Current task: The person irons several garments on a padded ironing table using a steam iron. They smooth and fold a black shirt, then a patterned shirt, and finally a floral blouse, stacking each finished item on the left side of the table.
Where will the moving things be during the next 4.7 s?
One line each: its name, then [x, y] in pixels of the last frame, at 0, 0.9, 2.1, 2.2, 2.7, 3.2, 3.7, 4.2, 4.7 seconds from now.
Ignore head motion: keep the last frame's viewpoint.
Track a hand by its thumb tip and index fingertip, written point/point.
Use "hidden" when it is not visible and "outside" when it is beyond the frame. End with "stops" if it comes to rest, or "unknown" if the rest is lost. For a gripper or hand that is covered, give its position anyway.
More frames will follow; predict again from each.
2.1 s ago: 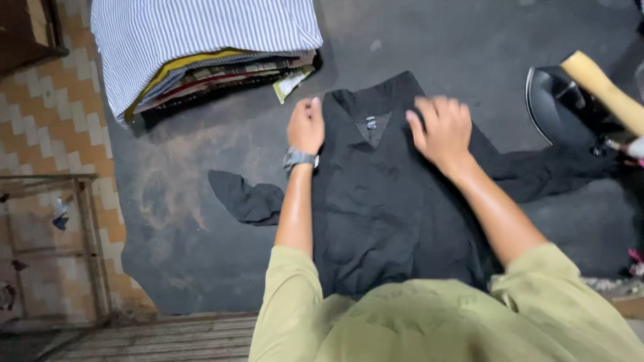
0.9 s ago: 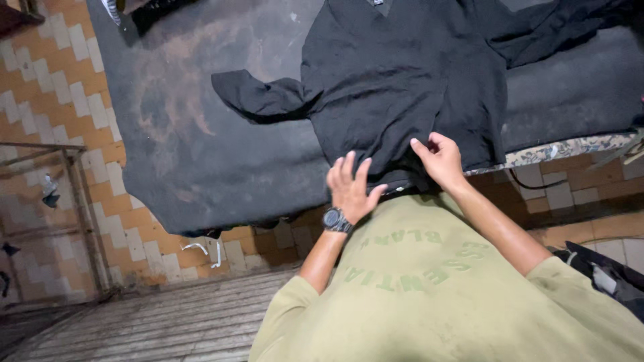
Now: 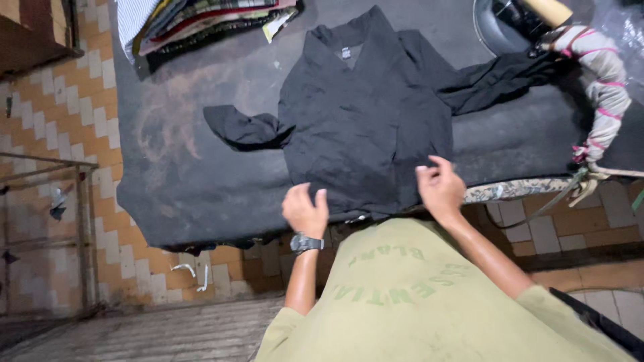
black long-sleeved shirt: [364, 126] [363, 125] [373, 115] [364, 115] [358, 124] [365, 123] [364, 114] [353, 123] [357, 118]
left hand: [323, 191]/[309, 188] [322, 187]/[301, 179] [361, 112]/[355, 103] [364, 147]/[356, 147] [382, 193]/[380, 189] [393, 208]/[397, 199] [348, 140]/[350, 136] [301, 130]/[283, 136] [314, 134]/[284, 129]
right hand: [422, 170]/[436, 159] [447, 165]/[452, 163] [393, 93]/[402, 92] [399, 125]/[411, 135] [389, 134]/[403, 129] [464, 86]/[473, 87] [514, 70]/[512, 74] [404, 106]/[407, 104] [415, 69]/[418, 59]

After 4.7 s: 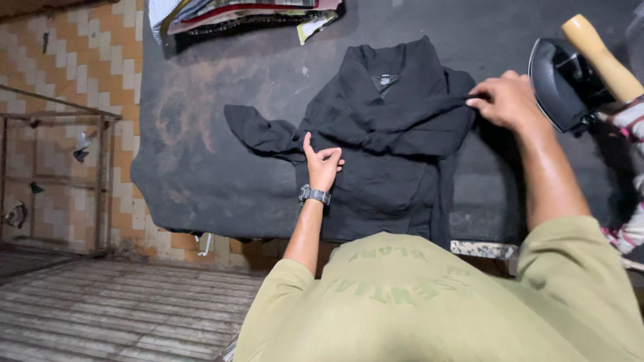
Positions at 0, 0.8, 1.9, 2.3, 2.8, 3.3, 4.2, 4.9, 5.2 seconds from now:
black long-sleeved shirt: [387, 141] [395, 146] [381, 151] [388, 151] [391, 142] [385, 154] stops
steam iron with wooden handle: [579, 78] [579, 78] [579, 78] [579, 78] [579, 78] [579, 78] [437, 73] [396, 38] [383, 81]
left hand: [339, 148]/[310, 134] [343, 141]/[334, 128] [340, 156]/[335, 144] [320, 131]/[321, 124] [315, 117]/[312, 116] [306, 117]/[300, 108] [322, 156]/[309, 156] stops
right hand: [462, 102]/[469, 91] [449, 155]/[446, 147] [453, 144]/[447, 133] [429, 138]/[435, 142] [453, 136]/[453, 137] [536, 111]/[546, 100] [443, 67]/[457, 52] [408, 32]/[410, 15] [409, 80]/[401, 61]

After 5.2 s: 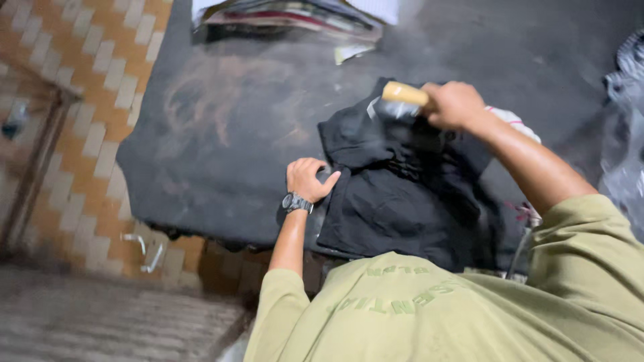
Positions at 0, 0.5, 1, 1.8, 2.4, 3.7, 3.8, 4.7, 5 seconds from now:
black long-sleeved shirt: [402, 181] [402, 181] [402, 181] [402, 181] [402, 181] [402, 181] [402, 181] [402, 181] [411, 168]
steam iron with wooden handle: [408, 113] [396, 156] [394, 141] [358, 157] [484, 163] [336, 191] [351, 195] [550, 188] [550, 188]
left hand: [338, 173]/[324, 169] [333, 166]/[325, 167] [335, 166]/[325, 173] [321, 173]/[299, 153] [320, 175]/[326, 159] [325, 242]/[322, 239] [324, 243]/[321, 237] [318, 215]/[342, 193] [331, 197]/[342, 191]
right hand: [427, 116]/[423, 100] [410, 157]/[409, 143] [398, 149]/[398, 116] [365, 159]/[333, 135] [491, 163]/[489, 122] [350, 187]/[316, 162] [367, 190]/[329, 170] [487, 238]/[465, 212] [474, 210]/[463, 196]

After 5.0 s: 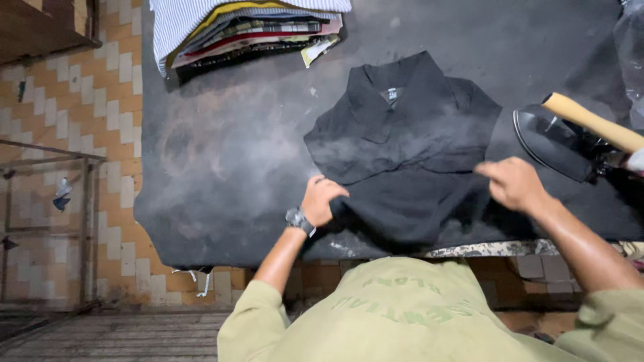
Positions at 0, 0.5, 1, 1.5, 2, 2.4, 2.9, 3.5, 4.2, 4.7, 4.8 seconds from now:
black long-sleeved shirt: [404, 156] [405, 116] [404, 124] [402, 142] stops
steam iron with wooden handle: [569, 136] [569, 136] [569, 136] [570, 129] [463, 113] [337, 127] [364, 194] [407, 125] [478, 106] [467, 183] [466, 175]
left hand: [337, 201]/[346, 193] [327, 140]/[318, 153] [323, 148]/[318, 150] [335, 191]/[327, 192] [336, 188]/[333, 190] [331, 196]/[328, 197] [304, 193]/[296, 185] [292, 185]/[285, 178] [286, 184]/[276, 176] stops
right hand: [491, 178]/[475, 166] [467, 121]/[482, 119] [480, 126]/[496, 120] [588, 135]/[613, 130] [503, 110]/[487, 75] [347, 122]/[343, 103] [388, 172]/[347, 166] [429, 127]/[402, 86] [497, 110]/[482, 63] [500, 185]/[465, 156] [491, 176]/[466, 148]

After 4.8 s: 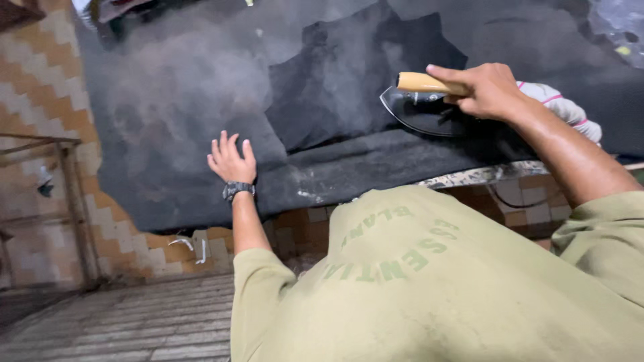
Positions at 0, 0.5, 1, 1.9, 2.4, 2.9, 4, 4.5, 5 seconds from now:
black long-sleeved shirt: [362, 80] [362, 80] [362, 80] [319, 17] [360, 82] stops
steam iron with wooden handle: [428, 103] [339, 130] [500, 87] [523, 57] [523, 57] [523, 57] hidden [374, 32] [312, 50]
left hand: [247, 139]/[235, 132] [247, 137]/[234, 129] [285, 153]/[276, 154] [361, 126]/[315, 95] [318, 152]/[324, 122] [333, 137]/[318, 117] [261, 114]/[261, 122] [268, 117]/[265, 121] [262, 115]/[260, 124]
right hand: [455, 102]/[427, 73] [352, 121]/[313, 112] [512, 105]/[529, 65] outside [432, 96]/[427, 96] [421, 79]/[423, 75] unknown

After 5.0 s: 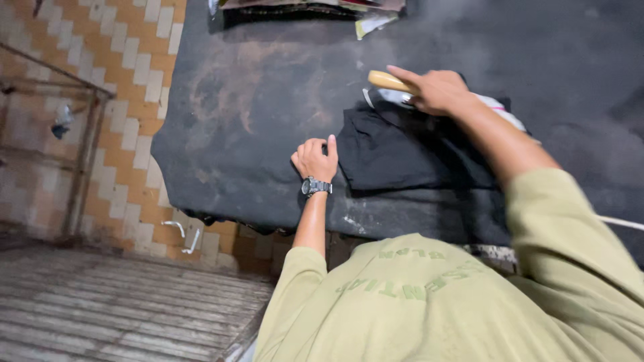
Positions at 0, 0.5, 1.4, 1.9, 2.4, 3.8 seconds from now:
steam iron with wooden handle: [402, 99] [478, 123] [357, 148] [499, 169] [408, 176] [566, 133]
left hand: [331, 138]/[325, 145] [335, 144]/[326, 146] [292, 126]/[291, 115] [334, 145]/[319, 129] [308, 131]/[309, 119] [348, 188]/[332, 180]
right hand: [413, 103]/[393, 69] [491, 127]/[464, 95] [357, 138]/[321, 117] [513, 174]/[489, 134] [412, 167]/[377, 149] [570, 127]/[596, 119]

